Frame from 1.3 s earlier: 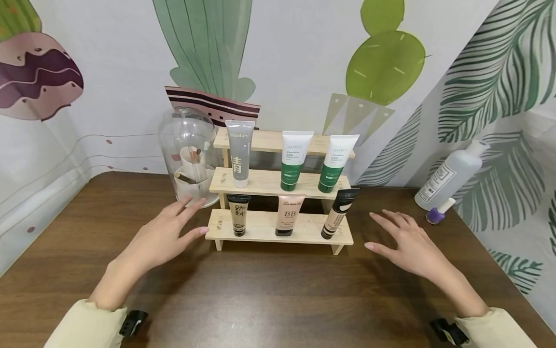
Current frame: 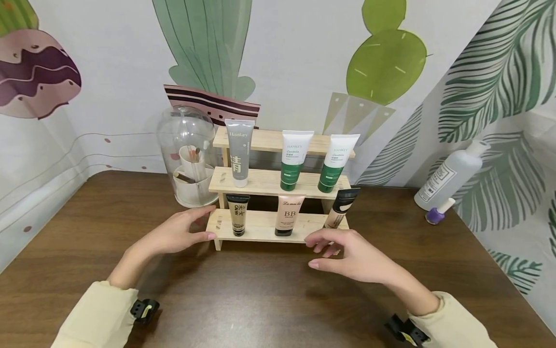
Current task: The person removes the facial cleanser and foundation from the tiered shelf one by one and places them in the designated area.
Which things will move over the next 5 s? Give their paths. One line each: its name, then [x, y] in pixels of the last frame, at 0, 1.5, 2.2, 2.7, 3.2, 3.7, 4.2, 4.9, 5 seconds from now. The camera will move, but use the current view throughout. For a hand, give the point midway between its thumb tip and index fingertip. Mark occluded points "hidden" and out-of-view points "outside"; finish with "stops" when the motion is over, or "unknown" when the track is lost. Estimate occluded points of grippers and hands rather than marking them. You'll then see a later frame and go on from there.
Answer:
small beige foundation tube with black cap: [238, 215] [238, 215] [238, 215] [237, 219] [249, 233] [281, 237] [320, 243] [366, 237] [370, 232]
right hand: [309, 256] [242, 223] [241, 221] [240, 227] [252, 242] [283, 247] [324, 251] [369, 242] [374, 239]

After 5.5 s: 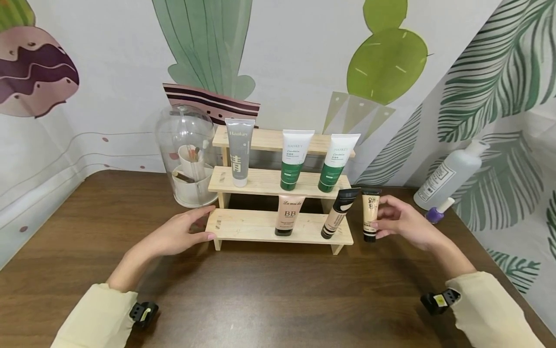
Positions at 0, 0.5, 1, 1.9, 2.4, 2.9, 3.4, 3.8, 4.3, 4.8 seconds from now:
small beige foundation tube with black cap: [370, 214] [368, 211] [362, 211] [359, 205] stops
right hand: [373, 216] [372, 210] [366, 208] [363, 199] [367, 202] [370, 206] [373, 210] [373, 215] [363, 223] [353, 239]

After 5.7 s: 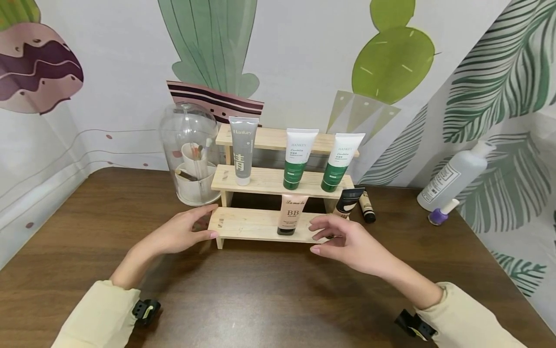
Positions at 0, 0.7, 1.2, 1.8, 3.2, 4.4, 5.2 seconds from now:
pink BB cream tube: [290, 214] [290, 214] [291, 214] [291, 216] [321, 246] [364, 236] [376, 234]
right hand: [312, 238] [298, 227] [294, 222] [292, 220] [326, 251] [371, 242] [383, 238]

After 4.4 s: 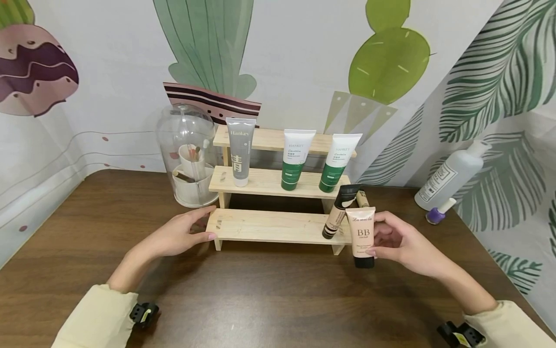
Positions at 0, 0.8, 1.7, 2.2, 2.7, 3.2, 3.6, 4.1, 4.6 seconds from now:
pink BB cream tube: [362, 236] [374, 233] [383, 217] [385, 211] [385, 208] [382, 208] [382, 205] [380, 205] [377, 204]
right hand: [369, 242] [381, 238] [390, 220] [391, 212] [390, 208] [389, 207] [389, 204] [388, 205] [386, 208]

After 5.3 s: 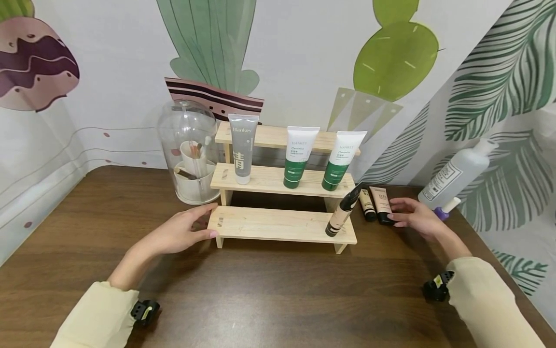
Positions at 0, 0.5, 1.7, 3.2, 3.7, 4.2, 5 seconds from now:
black and beige foundation tube: [341, 211] [341, 211] [341, 211] [354, 209] [370, 206] [388, 204] [402, 202]
right hand: [393, 209] [391, 206] [353, 223] [353, 221] [369, 217] [389, 214] [406, 208]

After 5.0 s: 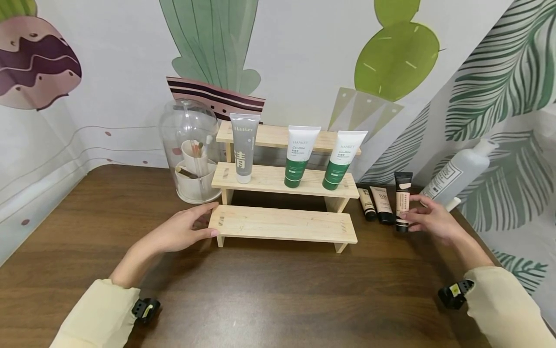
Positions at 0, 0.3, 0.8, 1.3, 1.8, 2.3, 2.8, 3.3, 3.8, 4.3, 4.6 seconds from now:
right hand: [406, 208] [406, 208] [404, 210] [404, 209] [404, 208] [406, 209] [411, 210] [405, 204] [385, 200] [357, 207] [340, 207]

